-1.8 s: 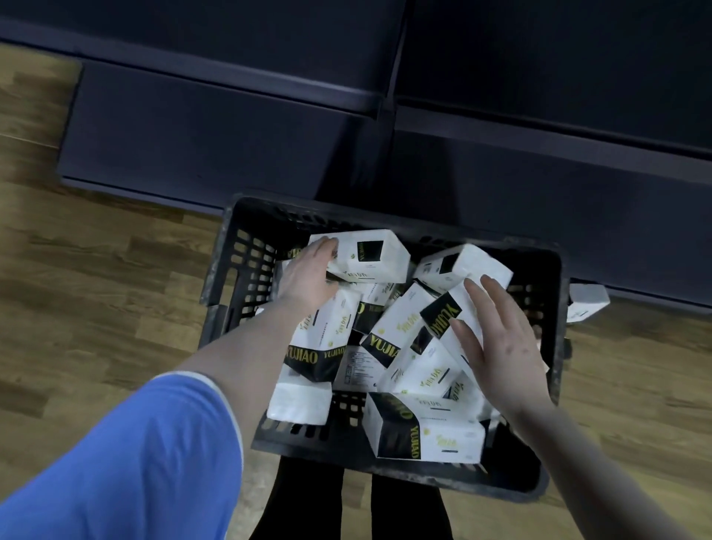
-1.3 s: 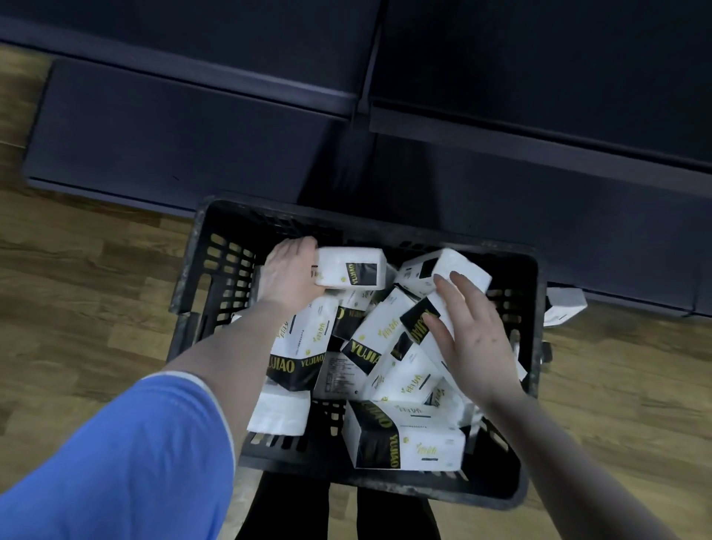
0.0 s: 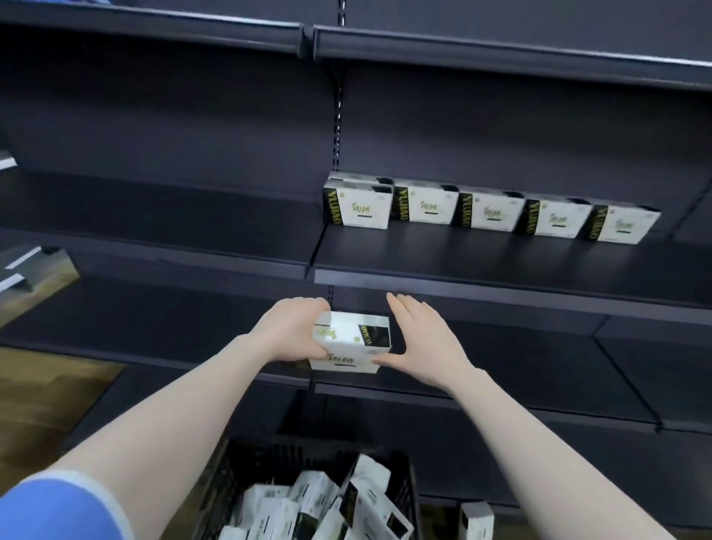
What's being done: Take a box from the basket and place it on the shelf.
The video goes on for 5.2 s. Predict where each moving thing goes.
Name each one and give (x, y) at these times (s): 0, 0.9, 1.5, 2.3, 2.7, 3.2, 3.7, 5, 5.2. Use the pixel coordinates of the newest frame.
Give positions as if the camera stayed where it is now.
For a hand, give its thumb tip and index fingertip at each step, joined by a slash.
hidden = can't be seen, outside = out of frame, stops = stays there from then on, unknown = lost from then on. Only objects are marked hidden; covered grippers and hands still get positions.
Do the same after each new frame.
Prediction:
white and black tissue pack: (348, 342) (458, 261) (436, 232) (424, 212) stops
white and black tissue pack: (378, 514) (378, 514) (378, 514) (378, 514) (378, 514) (378, 514) (378, 514) (380, 539) outside
left hand: (325, 351)/(323, 326) (452, 272)/(446, 247) (383, 247)/(369, 231) (379, 246)/(370, 231) (379, 246)/(369, 231) (379, 257)/(366, 243) (367, 327)/(348, 296) (359, 514)/(388, 480) (358, 505)/(391, 481)
right hand: (369, 354)/(388, 285) (471, 272)/(468, 238) (447, 235)/(447, 202) (446, 237)/(436, 198) (441, 234)/(433, 192) (433, 247)/(440, 238) (442, 327)/(443, 306) (429, 527)/(441, 507) (432, 529)/(446, 509)

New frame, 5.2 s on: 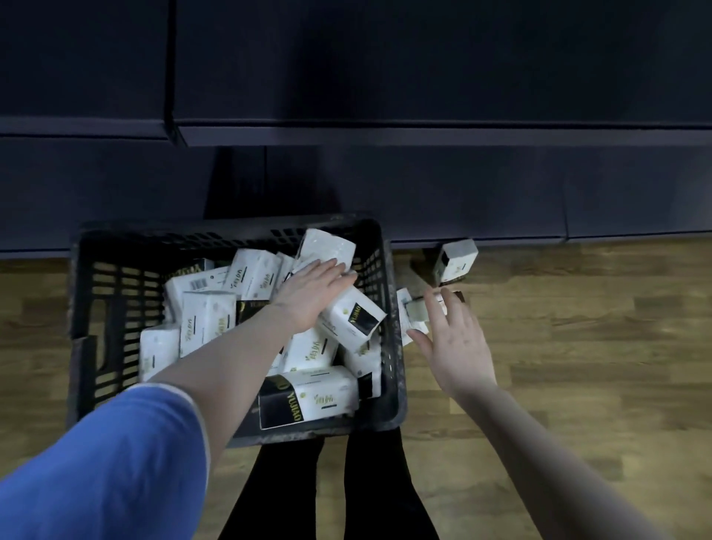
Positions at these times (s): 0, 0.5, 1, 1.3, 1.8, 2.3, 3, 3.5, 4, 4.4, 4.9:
white and black tissue pack: (347, 314) (322, 282) (231, 200) hidden hidden hidden hidden hidden hidden hidden hidden
left hand: (310, 298)/(355, 264) (304, 294)/(299, 255) (187, 213)/(174, 155) outside unknown
right hand: (412, 328)/(433, 297) (394, 325)/(417, 284) (344, 284)/(396, 174) unknown

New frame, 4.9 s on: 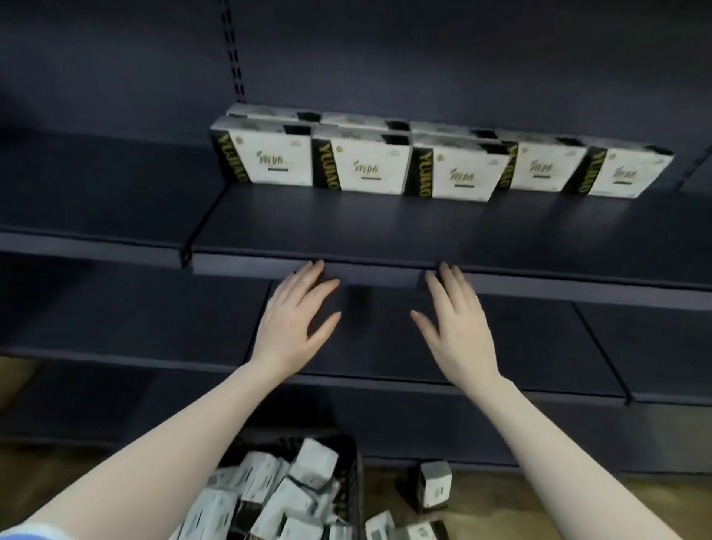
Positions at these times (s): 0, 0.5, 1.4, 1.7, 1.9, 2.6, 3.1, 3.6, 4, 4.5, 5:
white and black tissue pack: (209, 515) (209, 515) (209, 515) (200, 536) (203, 537) (235, 537) (275, 486) (434, 414) (533, 348) (577, 276) (608, 210)
left hand: (337, 310)/(333, 284) (249, 440)/(241, 412) (177, 535)/(187, 484) (207, 534)/(185, 519) (213, 534)/(187, 513) outside/(219, 521) (247, 504)/(256, 471) (413, 442)/(412, 396) (510, 373)/(524, 323) (565, 299)/(572, 240) (530, 225)/(498, 197)
right hand: (417, 306)/(431, 276) (335, 451)/(347, 421) (279, 509)/(296, 485) (272, 511)/(292, 487) (274, 505)/(294, 485) (284, 513)/(297, 479) (312, 509)/(325, 458) (477, 445)/(479, 357) (558, 379)/(565, 275) (603, 296)/(608, 241) (635, 213)/(637, 166)

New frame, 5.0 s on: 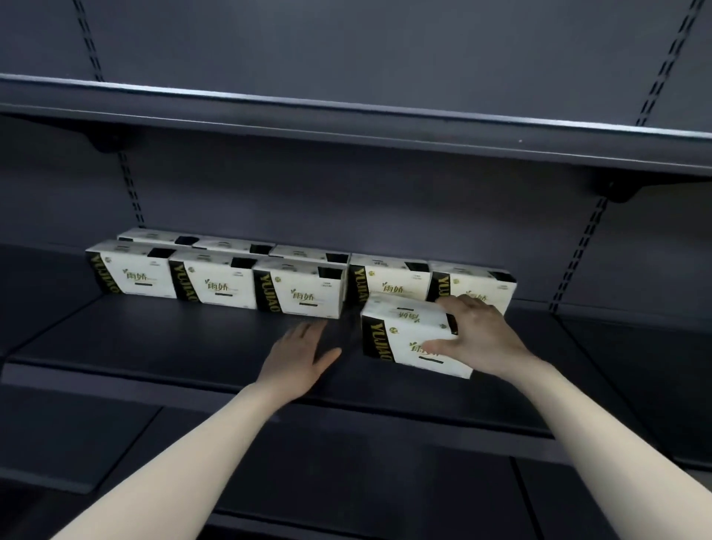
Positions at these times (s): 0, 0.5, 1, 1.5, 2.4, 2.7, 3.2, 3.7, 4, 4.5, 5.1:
white and black tissue pack: (414, 335) (406, 329) (386, 299) stops
left hand: (339, 346)/(324, 316) (338, 348)/(327, 327) (341, 347)/(328, 328) (337, 345)/(327, 325) (310, 361)/(305, 337) (182, 426)/(197, 379) outside/(14, 510) outside outside outside outside
right hand: (419, 341)/(431, 295) (417, 344)/(423, 305) (398, 313)/(402, 281) (396, 301)/(403, 271) (366, 322)/(383, 292) (270, 372)/(305, 340) outside/(141, 519) outside outside outside outside

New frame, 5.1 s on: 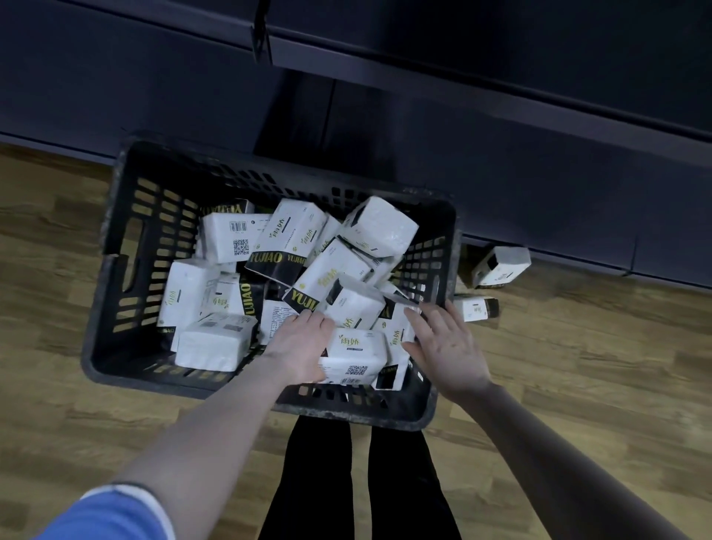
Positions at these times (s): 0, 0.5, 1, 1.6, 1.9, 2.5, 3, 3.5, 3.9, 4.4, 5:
white and black tissue pack: (347, 356) (360, 285) outside hidden hidden hidden hidden hidden hidden hidden hidden
left hand: (326, 366)/(334, 314) (331, 291)/(350, 231) (560, 184)/(615, 17) unknown
right hand: (406, 346)/(415, 315) (404, 322)/(429, 253) outside unknown

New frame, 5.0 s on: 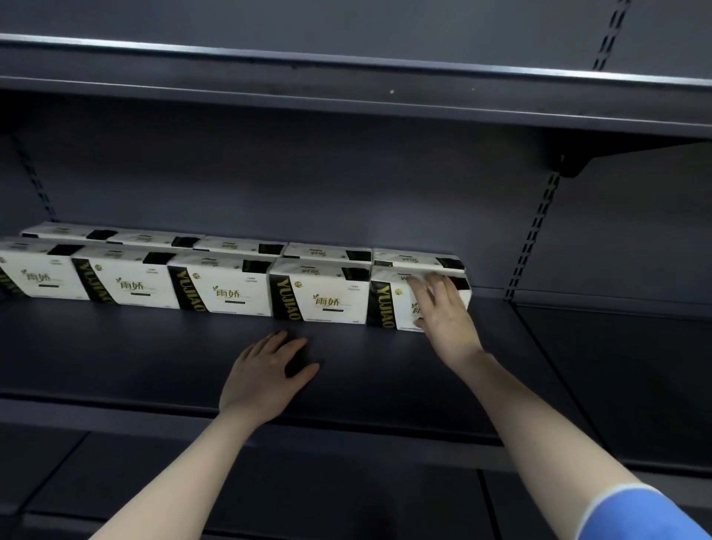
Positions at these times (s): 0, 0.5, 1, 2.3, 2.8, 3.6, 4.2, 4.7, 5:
left hand: (317, 359)/(305, 329) (313, 359)/(302, 332) (258, 422)/(252, 379) outside outside outside outside outside outside
right hand: (424, 330)/(417, 282) (404, 331)/(418, 277) (355, 372)/(379, 340) outside outside outside outside outside outside

